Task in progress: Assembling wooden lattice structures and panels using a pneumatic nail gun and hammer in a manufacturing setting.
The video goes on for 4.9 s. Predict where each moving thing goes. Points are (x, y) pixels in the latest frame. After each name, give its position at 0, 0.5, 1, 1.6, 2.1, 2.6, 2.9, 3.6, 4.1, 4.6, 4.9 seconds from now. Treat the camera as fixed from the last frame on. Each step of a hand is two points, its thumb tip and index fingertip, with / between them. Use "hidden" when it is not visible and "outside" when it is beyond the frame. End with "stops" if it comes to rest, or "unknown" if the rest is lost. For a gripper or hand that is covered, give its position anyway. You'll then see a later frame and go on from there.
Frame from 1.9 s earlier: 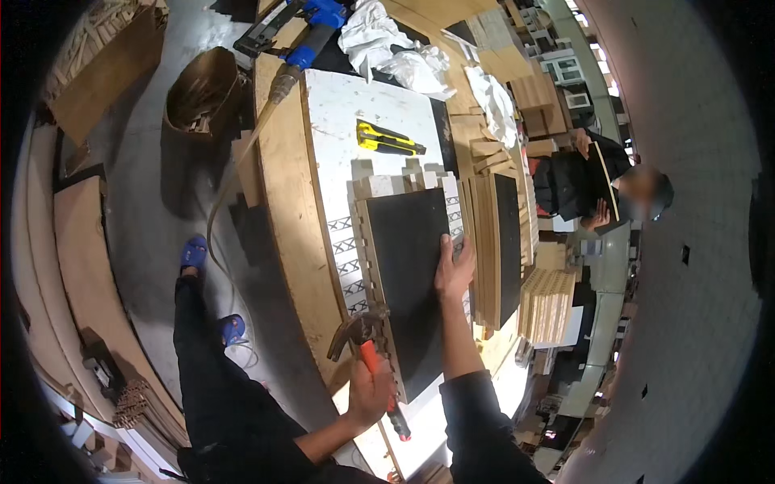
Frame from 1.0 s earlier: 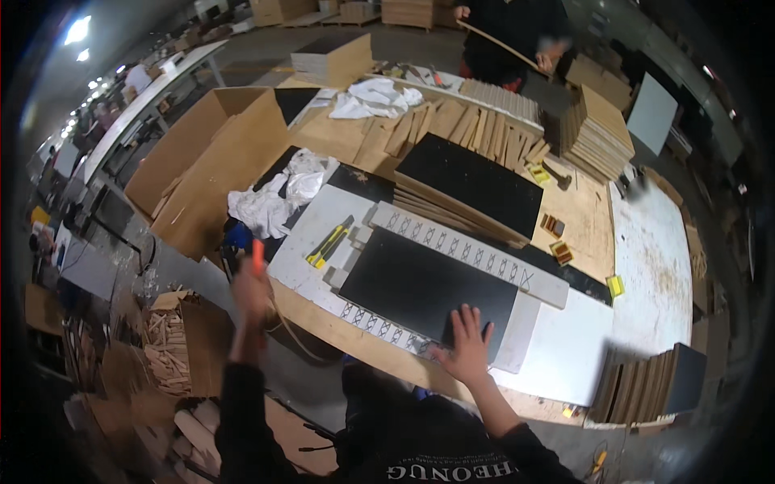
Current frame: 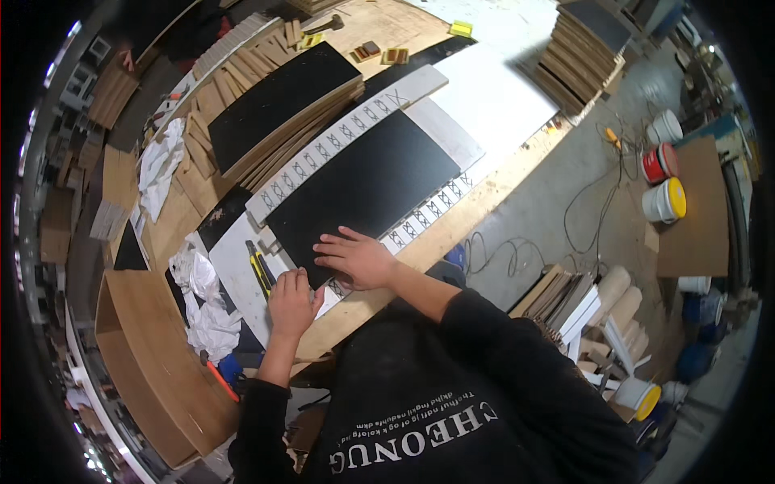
left hand: (320, 290)/(304, 272) (318, 293)/(304, 268) (319, 229)/(314, 210) (336, 272)/(338, 237) (349, 259)/(341, 234) (358, 248)/(350, 226) (357, 247)/(349, 225) unknown
right hand: (341, 281)/(320, 261) (335, 286)/(319, 265) (344, 270)/(330, 256) (357, 262)/(346, 242) (369, 252)/(354, 236) (379, 243)/(363, 223) (381, 236)/(367, 221) (358, 256)/(385, 233) (388, 241)/(398, 227) (379, 238)/(388, 216) (384, 223)/(392, 212)

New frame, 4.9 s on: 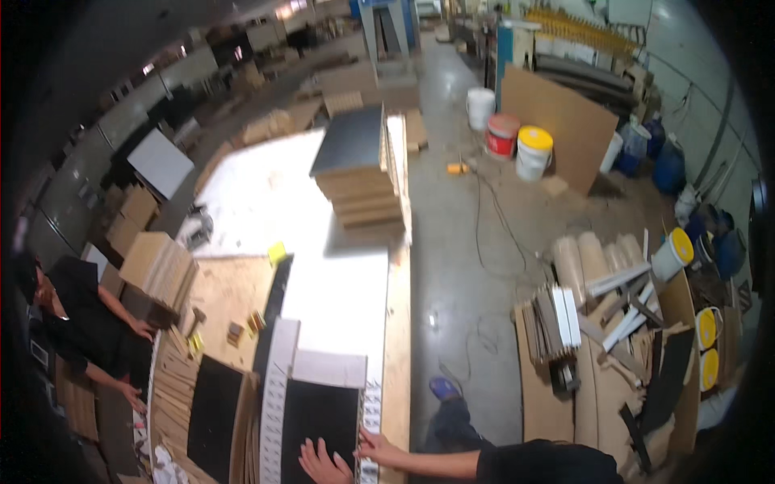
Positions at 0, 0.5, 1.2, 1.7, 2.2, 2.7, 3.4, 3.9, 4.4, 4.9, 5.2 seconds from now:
left hand: (338, 452)/(320, 439) (345, 447)/(325, 436) (354, 464)/(321, 447) (360, 455)/(327, 442) (356, 454)/(322, 443) (353, 452)/(321, 430) (356, 457)/(324, 440) (355, 457)/(322, 441) (354, 456)/(322, 440) (365, 454)/(327, 447) (367, 441)/(328, 438)
right hand: (351, 449)/(352, 434) (349, 436)/(349, 439) (356, 416)/(355, 427) (362, 408)/(360, 414) (349, 401)/(337, 410) (369, 392)/(358, 394) (373, 386)/(355, 408) (374, 383)/(356, 399) (358, 394)/(343, 380) (369, 397)/(348, 401) (371, 398)/(345, 398)

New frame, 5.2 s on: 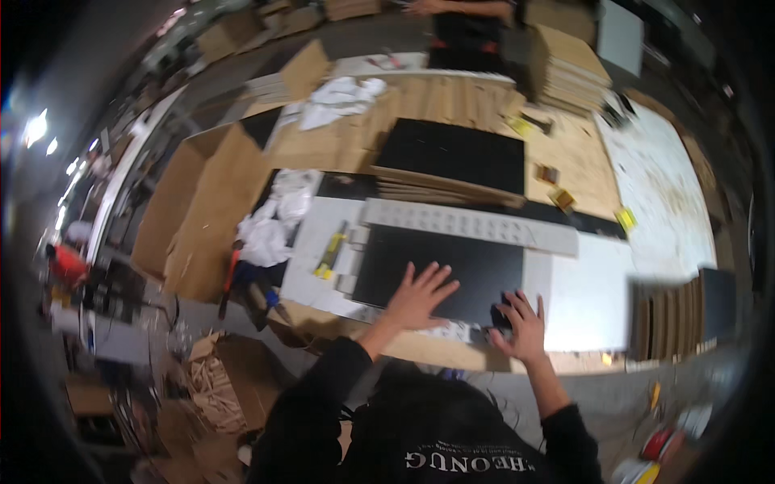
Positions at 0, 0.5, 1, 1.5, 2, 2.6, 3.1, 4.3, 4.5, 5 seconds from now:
blue pneumatic nail gun: (252, 283) (243, 278) (203, 262) (292, 243) (359, 250) (290, 217) (342, 216) (351, 225) (354, 222) (365, 222)
left hand: (447, 321)/(453, 282) (282, 280)/(255, 277) (238, 288)/(234, 268) (300, 297)/(280, 265) (278, 250)/(310, 240) (283, 240)/(289, 215) (329, 236)/(323, 205) (336, 244)/(334, 219) (343, 242)/(337, 223) (351, 243)/(343, 217)
right hand: (497, 332)/(502, 306) (362, 337)/(358, 314) (247, 298)/(254, 293) (337, 274)/(334, 288) (352, 287)/(351, 298) (371, 310)/(383, 277) (380, 315)/(388, 283) (378, 315)/(385, 282) (377, 317)/(384, 281) (486, 284)/(508, 266)

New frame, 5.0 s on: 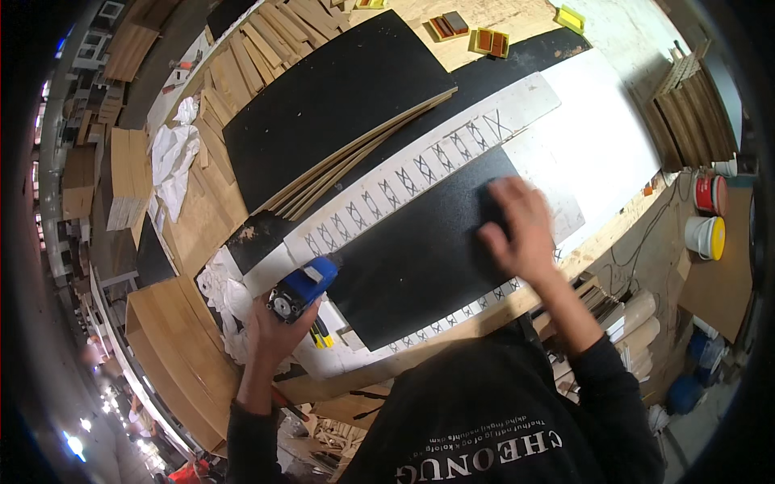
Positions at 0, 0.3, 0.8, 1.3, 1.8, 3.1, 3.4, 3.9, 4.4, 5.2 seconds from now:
blue pneumatic nail gun: (303, 288) (304, 283) (311, 282) (316, 278) (331, 264) (359, 232) (359, 232) (378, 217) (392, 200) (409, 184)
left hand: (314, 308)/(281, 289) (316, 300)/(284, 285) (323, 298)/(297, 278) (329, 297)/(303, 276) (345, 281)/(331, 273) (371, 253)/(355, 234) (370, 252)/(355, 233) (393, 235)/(373, 230) (408, 219)/(386, 209) (425, 206)/(403, 193)
right hand: (484, 231)/(493, 190) (527, 201)/(524, 187) (527, 203)/(522, 190) (523, 202)/(519, 190) (523, 204)/(519, 190) (520, 202)/(516, 189) (519, 203)/(515, 190) (523, 200)/(516, 191) (518, 204)/(515, 190) (525, 198)/(516, 190)

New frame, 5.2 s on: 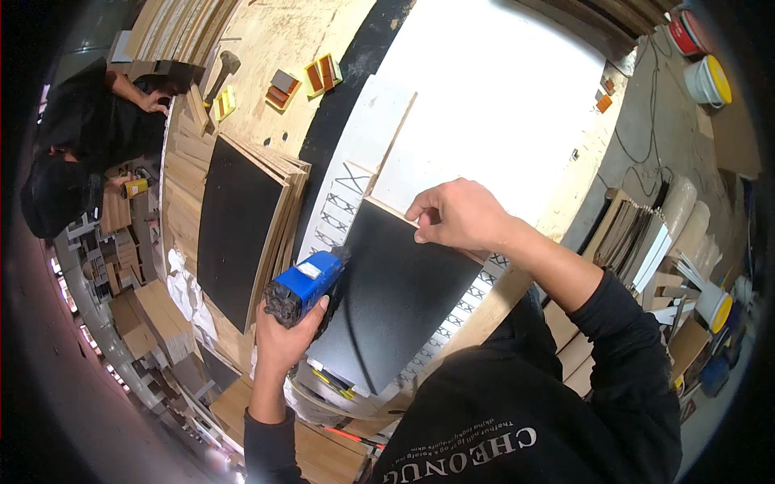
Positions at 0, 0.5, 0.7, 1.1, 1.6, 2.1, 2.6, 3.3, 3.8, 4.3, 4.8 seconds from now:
blue pneumatic nail gun: (305, 286) (302, 275) (309, 267) (309, 266) (306, 258) (317, 235) (283, 345) (343, 409) (336, 405) stops
left hand: (322, 299)/(310, 290) (320, 291)/(304, 281) (329, 283)/(313, 272) (329, 283)/(315, 273) (332, 276)/(313, 270) (339, 252)/(322, 251) (309, 361)/(293, 352) (358, 420)/(347, 413) (349, 413)/(340, 408) stops
right hand: (430, 225)/(421, 218) (429, 227)/(420, 220) (426, 232)/(419, 217) (424, 232)/(417, 217) (424, 231)/(418, 217) (426, 233)/(419, 219) (428, 224)/(425, 207) (398, 376)/(391, 363) (412, 325)/(410, 307) (420, 291)/(473, 246) (420, 291)/(475, 247)

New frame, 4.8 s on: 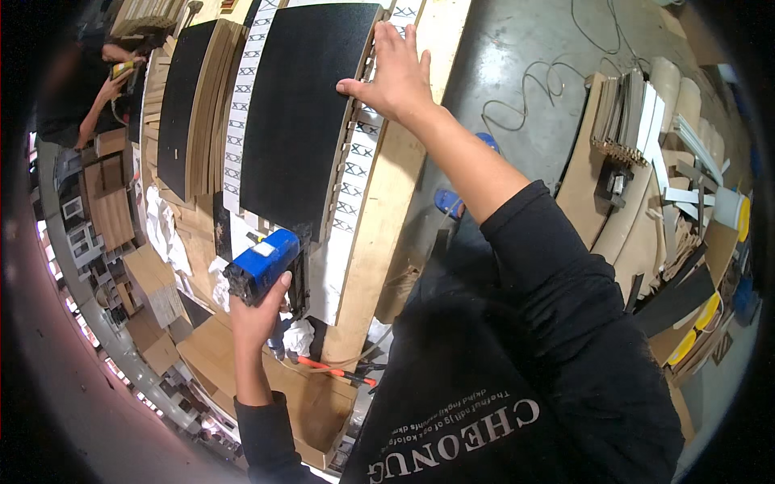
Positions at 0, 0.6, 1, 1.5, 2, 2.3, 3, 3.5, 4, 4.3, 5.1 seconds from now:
blue pneumatic nail gun: (266, 263) (269, 244) (269, 237) (271, 216) (270, 197) (265, 185) (265, 155) (264, 143) (275, 121) (279, 98) (279, 71)
left hand: (284, 275)/(275, 275) (287, 259)/(274, 255) (289, 251)/(276, 247) (290, 232)/(277, 233) (287, 214)/(272, 209) (287, 202)/(274, 204) (288, 170)/(275, 177) (285, 154)/(270, 162) (296, 135)/(279, 144) (302, 113)/(284, 126) (301, 84)/(284, 96)
right hand: (345, 85)/(386, 24) (346, 85)/(386, 25) (344, 88)/(383, 28) (344, 89)/(383, 29) (340, 92)/(379, 32) (342, 92)/(383, 33) (366, 34)/outside (369, 31)/(375, 14) (381, 26)/(375, 17) stops

